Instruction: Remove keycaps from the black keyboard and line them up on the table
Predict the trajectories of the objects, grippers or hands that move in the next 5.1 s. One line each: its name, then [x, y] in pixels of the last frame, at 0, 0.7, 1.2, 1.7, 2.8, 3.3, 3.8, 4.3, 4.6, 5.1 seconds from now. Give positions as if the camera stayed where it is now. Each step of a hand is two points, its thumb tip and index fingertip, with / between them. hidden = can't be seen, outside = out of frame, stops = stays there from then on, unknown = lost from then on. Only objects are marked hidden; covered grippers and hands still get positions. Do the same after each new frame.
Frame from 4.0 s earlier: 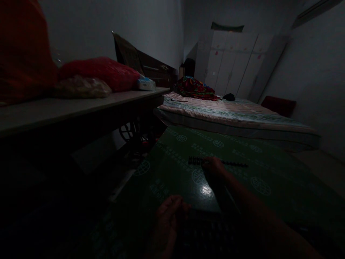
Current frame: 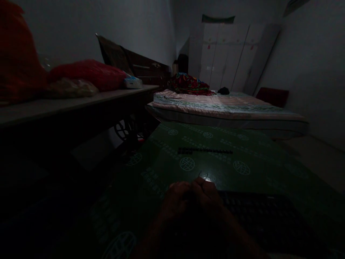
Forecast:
wire keycap puller: [205, 180] [209, 177] [212, 177] [196, 185] [188, 191] [187, 181] hidden hidden hidden hidden
black keycap: hidden hidden [193, 190] [186, 184] [183, 189] [180, 182] [195, 157] [194, 154] stops
left hand: [191, 200]/[196, 197] [191, 199]/[197, 196] [190, 193]/[193, 190] [186, 188]/[185, 181] [182, 193]/[179, 190] [176, 183]/[175, 180] [166, 178]/[166, 179] stops
right hand: [192, 184]/[196, 194] [199, 178]/[197, 191] [198, 178]/[194, 189] [193, 185]/[187, 188] [183, 196]/[180, 194] [187, 184]/[184, 182] [197, 158]/[195, 157] [196, 156]/[194, 154] stops

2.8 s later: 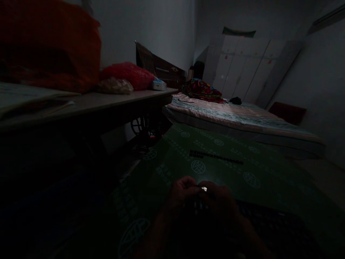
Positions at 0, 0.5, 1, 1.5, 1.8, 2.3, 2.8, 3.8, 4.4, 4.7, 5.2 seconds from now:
wire keycap puller: [204, 189] [202, 180] hidden hidden hidden hidden hidden [218, 188] [215, 189] [219, 184] [217, 181]
black keycap: [199, 187] [196, 180] [207, 161] [205, 158] [205, 157] [205, 157] [205, 157] [210, 157] stops
left hand: [200, 190]/[195, 187] [194, 180]/[191, 178] [183, 174]/[181, 175] [183, 174]/[181, 175] [183, 174]/[182, 175] [183, 174]/[182, 176] [183, 174]/[182, 175] [197, 181]/[195, 181] [209, 197]/[211, 194] [207, 200]/[214, 195] [205, 203]/[213, 198]
right hand: [200, 193]/[196, 190] [203, 183]/[199, 180] [209, 162]/[206, 160] [207, 159]/[205, 157] [206, 159]/[205, 157] [206, 159]/[205, 157] [206, 158]/[205, 156] [223, 180]/[221, 185] [217, 193]/[215, 195] [212, 194]/[210, 197] [211, 192]/[211, 197]

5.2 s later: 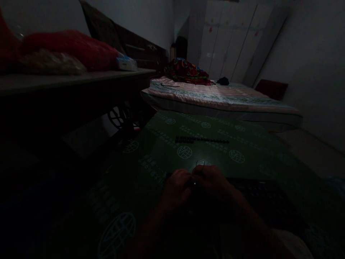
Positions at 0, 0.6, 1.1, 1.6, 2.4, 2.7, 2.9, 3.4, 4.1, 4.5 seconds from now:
wire keycap puller: [199, 165] [203, 167] [206, 167] [208, 166] [207, 168] [198, 172] [192, 175] hidden hidden hidden
black keycap: hidden hidden hidden hidden [189, 177] [188, 176] [188, 176] [183, 173] [196, 149] [196, 144]
left hand: [189, 189]/[196, 183] [188, 184]/[196, 180] [192, 187]/[197, 186] [193, 186]/[198, 183] [191, 180]/[193, 178] [189, 181]/[191, 178] [186, 180]/[186, 175] [181, 176]/[177, 172] [171, 165]/[169, 165] [169, 166]/[168, 167]
right hand: [193, 178]/[194, 183] [192, 174]/[194, 181] [194, 172]/[194, 182] [198, 169]/[197, 181] [195, 172]/[192, 183] [193, 177]/[188, 183] [193, 176]/[189, 180] [187, 181]/[181, 177] [197, 152]/[196, 151] [198, 146]/[196, 145]

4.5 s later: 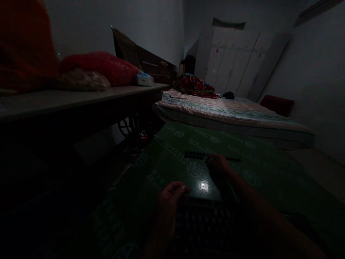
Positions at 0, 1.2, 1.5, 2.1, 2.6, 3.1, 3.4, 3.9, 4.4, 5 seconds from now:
wire keycap puller: hidden hidden hidden [232, 161] [231, 198] [221, 200] [224, 196] [228, 190] [229, 186] [232, 189]
left hand: [185, 187]/[183, 186] [185, 186]/[183, 186] [184, 185]/[182, 185] [187, 185]/[184, 184] [211, 206]/[209, 204] [214, 212]/[215, 206] [215, 213]/[218, 209] [212, 217]/[219, 208] [215, 212]/[221, 209] [215, 213]/[220, 212]
right hand: [209, 162]/[207, 160] [207, 160]/[205, 157] [207, 160]/[204, 157] [236, 155]/[228, 159] [233, 196]/[230, 202] [221, 208]/[220, 211] [216, 208]/[216, 212] [219, 205]/[217, 208] [216, 196]/[219, 207] [216, 195]/[220, 206]

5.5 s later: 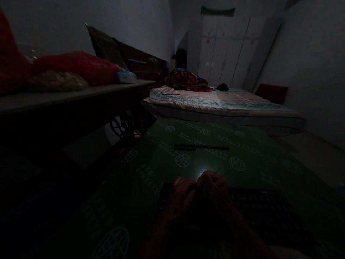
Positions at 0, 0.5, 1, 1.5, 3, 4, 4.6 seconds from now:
wire keycap puller: [216, 173] [210, 178] [195, 180] [185, 177] hidden hidden [219, 149]
black keycap: hidden [194, 188] [187, 184] [179, 177] [197, 151] stops
left hand: [196, 192]/[202, 189] [193, 193]/[197, 189] [187, 186]/[185, 183] [178, 181]/[175, 177] [185, 181]/[185, 181] [187, 182]/[188, 182] [188, 180]/[188, 180]
right hand: [200, 174]/[202, 187] [201, 178]/[198, 189] [197, 181]/[197, 185] [181, 185]/[178, 183] [199, 152]/[198, 150] [199, 152]/[198, 149] [216, 143]/[215, 151]

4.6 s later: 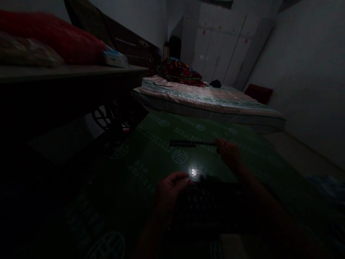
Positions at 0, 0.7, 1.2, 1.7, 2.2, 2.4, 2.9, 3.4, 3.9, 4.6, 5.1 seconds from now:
wire keycap puller: [218, 146] [209, 175] [205, 179] [212, 169] [214, 170] [217, 171] [225, 169] [227, 169] [207, 177] [201, 181] [200, 177]
black keycap: hidden hidden hidden hidden hidden hidden [209, 184] [208, 182] [200, 179] [197, 181] [195, 178]
left hand: [190, 179]/[188, 178] [202, 191]/[202, 186] [199, 194]/[203, 188] [201, 191]/[207, 187] [201, 195]/[207, 193] [202, 195]/[208, 192] [202, 191]/[209, 186] [205, 191]/[209, 184] [199, 184]/[193, 178] [197, 185]/[190, 178] [194, 182]/[189, 178]
right hand: [215, 140]/[213, 148] [207, 186]/[207, 188] [205, 189]/[202, 190] [202, 177]/[206, 187] [204, 175]/[206, 187] [207, 173]/[207, 187] [215, 170]/[210, 184] [213, 172]/[209, 184] [207, 175]/[204, 177] [198, 188]/[192, 185] [197, 182]/[194, 181]

